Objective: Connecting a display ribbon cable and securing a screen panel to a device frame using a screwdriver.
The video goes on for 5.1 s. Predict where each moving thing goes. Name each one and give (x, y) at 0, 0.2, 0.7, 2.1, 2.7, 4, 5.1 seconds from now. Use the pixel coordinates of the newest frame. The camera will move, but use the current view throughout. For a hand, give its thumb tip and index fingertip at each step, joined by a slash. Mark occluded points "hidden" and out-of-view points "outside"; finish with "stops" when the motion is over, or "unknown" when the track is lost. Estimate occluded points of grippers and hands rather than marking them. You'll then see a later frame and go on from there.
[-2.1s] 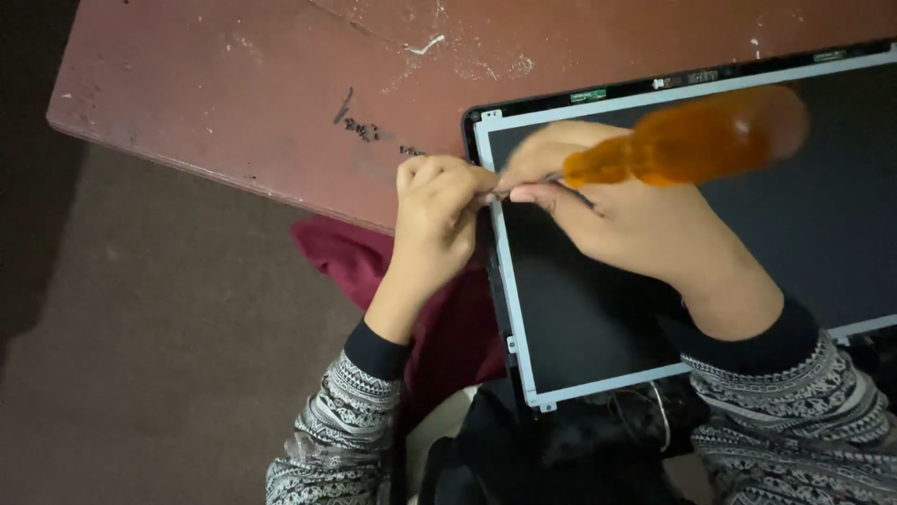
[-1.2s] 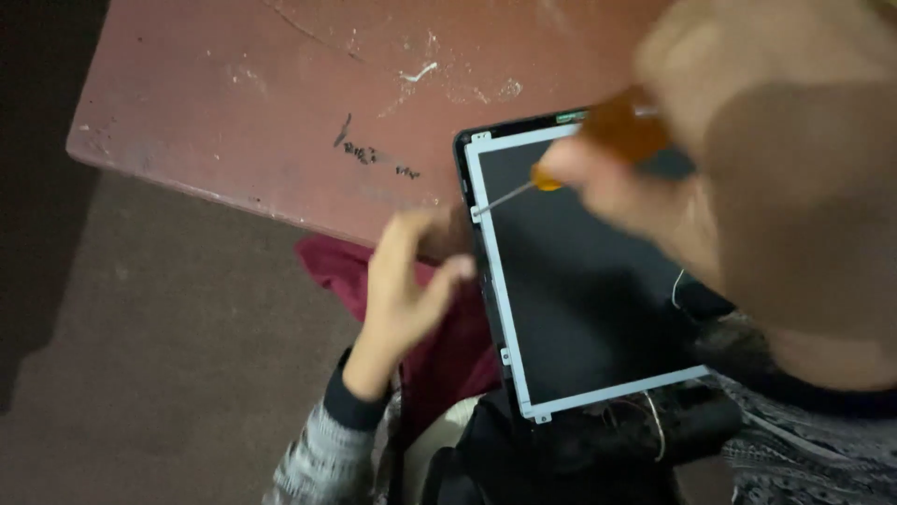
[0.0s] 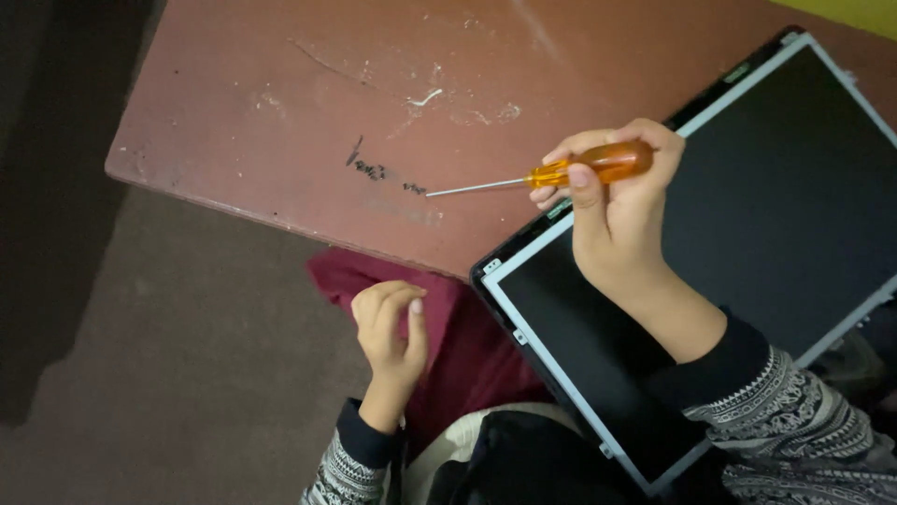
orange-handled screwdriver: (568, 173) (555, 164) (576, 165) (612, 174) (633, 176) (688, 202) (578, 227)
tiny black screw: (423, 191) (423, 191) (429, 188) (441, 196) (445, 208) (459, 263) hidden
left hand: (416, 299)/(424, 295) (395, 296)/(404, 294) (420, 203)/(419, 202) (436, 204)/(430, 207) (441, 209)/(438, 210) (477, 283)/(462, 261) (476, 254)/(483, 254)
right hand: (578, 164)/(609, 141) (571, 155)/(600, 128) (595, 154)/(626, 133) (640, 166)/(672, 141) (606, 189)/(660, 113) (526, 244)/(517, 249) (475, 252)/(493, 252)

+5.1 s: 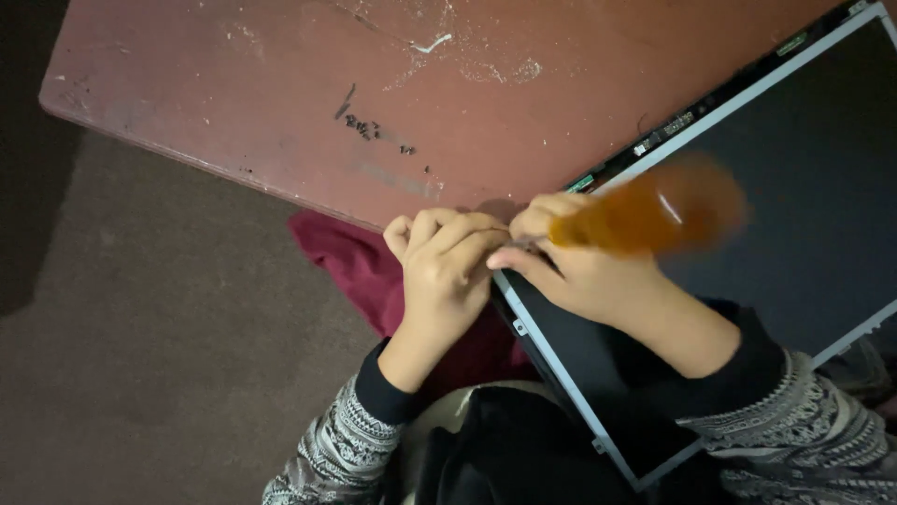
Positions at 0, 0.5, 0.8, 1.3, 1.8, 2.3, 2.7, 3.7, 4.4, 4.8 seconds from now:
orange-handled screwdriver: (624, 220) (619, 199) (697, 259) (695, 157) (571, 221) (641, 264) outside (833, 76) (734, 220) (728, 217)
laptop screen panel in black frame: (757, 264) (757, 264) (757, 264) (757, 264) (757, 264) (757, 264) (757, 264) (763, 263) (710, 244) (710, 244)
left hand: (497, 238)/(505, 239) (512, 253)/(515, 224) (492, 235)/(519, 236) (498, 234)/(523, 231) (483, 239)/(508, 245) (409, 171)/(420, 163) (427, 164)/(421, 178) (542, 361)/(535, 366) (460, 250)/(459, 236) (460, 249)/(461, 236)
right hand: (501, 239)/(520, 240) (520, 240)/(530, 239) (523, 248)/(513, 245) (537, 227)/(525, 234) (528, 253)/(509, 232) (522, 250)/(521, 248) (809, 161)/(802, 162) (703, 134)/(705, 136) (556, 232)/(556, 229) (540, 237)/(543, 232)

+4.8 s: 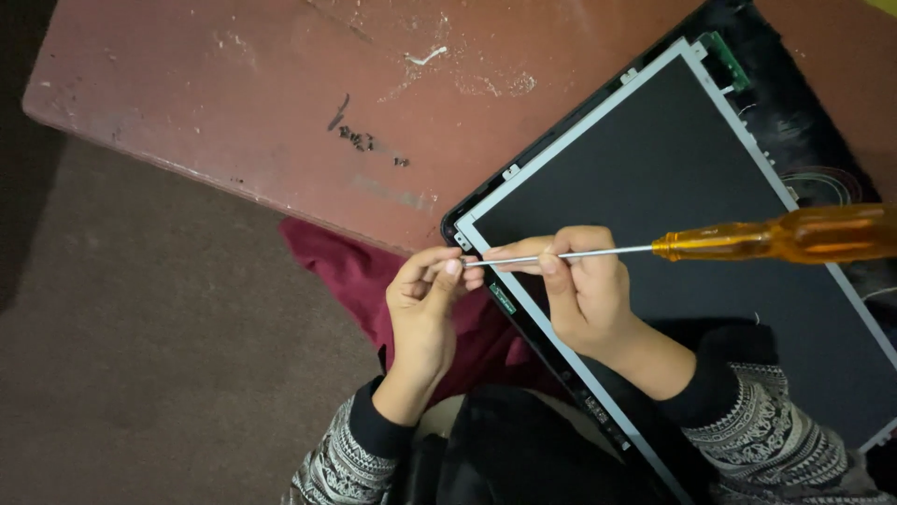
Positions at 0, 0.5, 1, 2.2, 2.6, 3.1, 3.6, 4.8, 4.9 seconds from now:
orange-handled screwdriver: (722, 243) (725, 253) (733, 221) (712, 213) (714, 204) (700, 169) (699, 154) (542, 206) (574, 213)
tiny black screw: (464, 264) (465, 258) (470, 239) (463, 252) (466, 236) (465, 237) (466, 240) hidden hidden
left hand: (454, 264)/(456, 251) (457, 261)/(458, 250) (439, 266)/(433, 245) (465, 254)/(456, 255) (465, 249)/(449, 236) (461, 255)/(445, 240) (467, 241)/(461, 238) (440, 237)/(465, 232) (443, 239)/(471, 227)
right hand: (535, 258)/(538, 251) (543, 254)/(542, 255) (548, 233)/(550, 232) (536, 240)/(535, 239) (536, 225)/(534, 225) (534, 215)/(532, 216) (535, 212)/(532, 212) (467, 245)/(455, 226) (464, 246)/(479, 238)

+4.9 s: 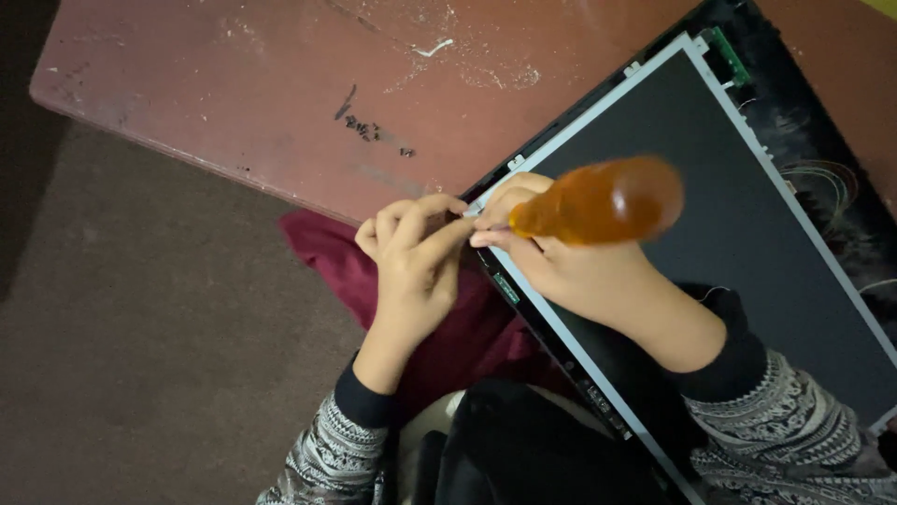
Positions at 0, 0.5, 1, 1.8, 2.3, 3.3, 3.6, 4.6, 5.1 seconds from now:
orange-handled screwdriver: (582, 208) (654, 219) (623, 267) (593, 256) (793, 148) (753, 102) (763, 115) (728, 193) (708, 182)
left hand: (450, 235)/(478, 223) (470, 231)/(482, 231) (474, 234)/(488, 234) (490, 231)/(477, 242) (478, 230)/(465, 174) (409, 161)/(406, 163) (400, 178)/(395, 175) (445, 234)/(457, 232) (430, 229)/(443, 222)
right hand: (472, 241)/(487, 232) (490, 242)/(497, 250) (498, 245)/(492, 252) (482, 234)/(527, 258) (643, 177)/(635, 185) (643, 136)/(628, 149) (628, 157)/(610, 163) (572, 217)/(561, 215) (551, 212)/(544, 218)

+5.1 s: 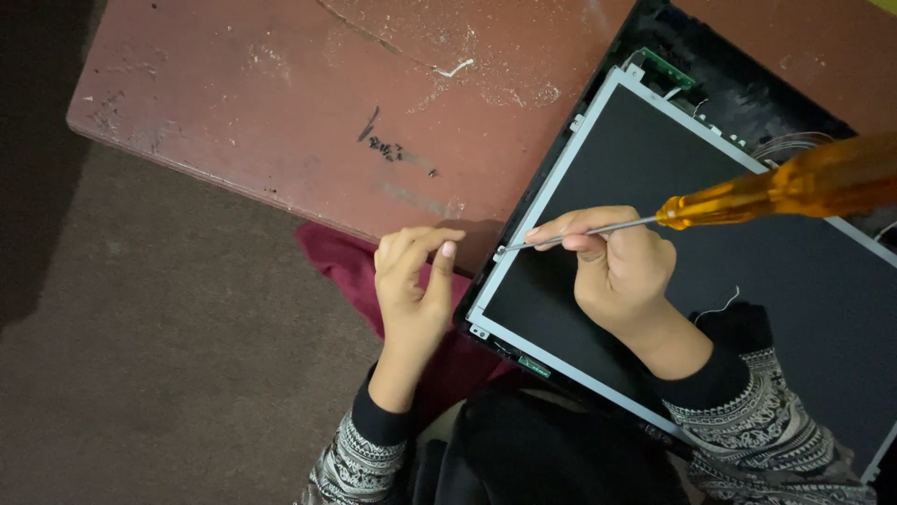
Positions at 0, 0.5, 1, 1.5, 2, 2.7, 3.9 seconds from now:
orange-handled screwdriver: (736, 198) (729, 247) (672, 277) (599, 241) (610, 270) (568, 302) (875, 157)
left hand: (450, 243)/(463, 236) (503, 256)/(498, 247) (500, 254)/(503, 251) (495, 258)/(499, 251) (516, 260)/(511, 249) (498, 255)/(516, 258) (433, 180)/(431, 176)
right hand: (574, 228)/(566, 232) (548, 240)/(549, 247) (532, 246)/(527, 265) (511, 258)/(519, 259) (507, 257)/(547, 268) (523, 283)/(512, 261) (745, 148)/(708, 160)

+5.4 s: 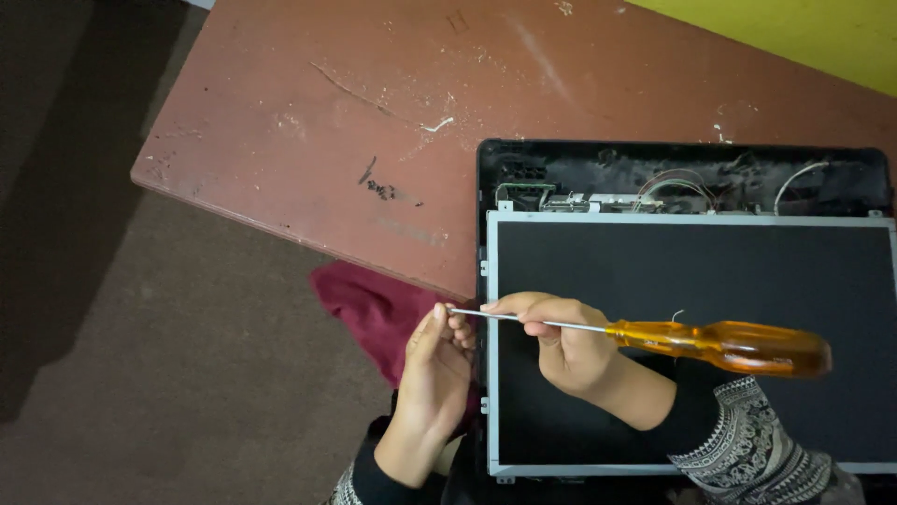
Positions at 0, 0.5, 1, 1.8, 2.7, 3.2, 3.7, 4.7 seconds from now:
orange-handled screwdriver: (673, 339) (710, 235) (648, 230) (570, 290) (585, 277) (629, 225) (623, 262) (707, 260)
tiny black screw: (450, 310) (493, 270) (485, 270) hidden hidden hidden hidden hidden
left hand: (440, 306)/(449, 321) (451, 314)/(472, 298) (451, 311)/(474, 300) (489, 281)/(496, 258) (491, 276)/(497, 268) (500, 270)/(508, 257) (427, 229)/(446, 218) (480, 230)/(486, 229)
right hand: (539, 326)/(530, 317) (573, 255)/(560, 256) (542, 257)/(532, 256) (496, 280)/(502, 283) (496, 274)/(517, 284) (512, 264)/(518, 266) (504, 265)/(526, 269) (587, 239)/(569, 233)

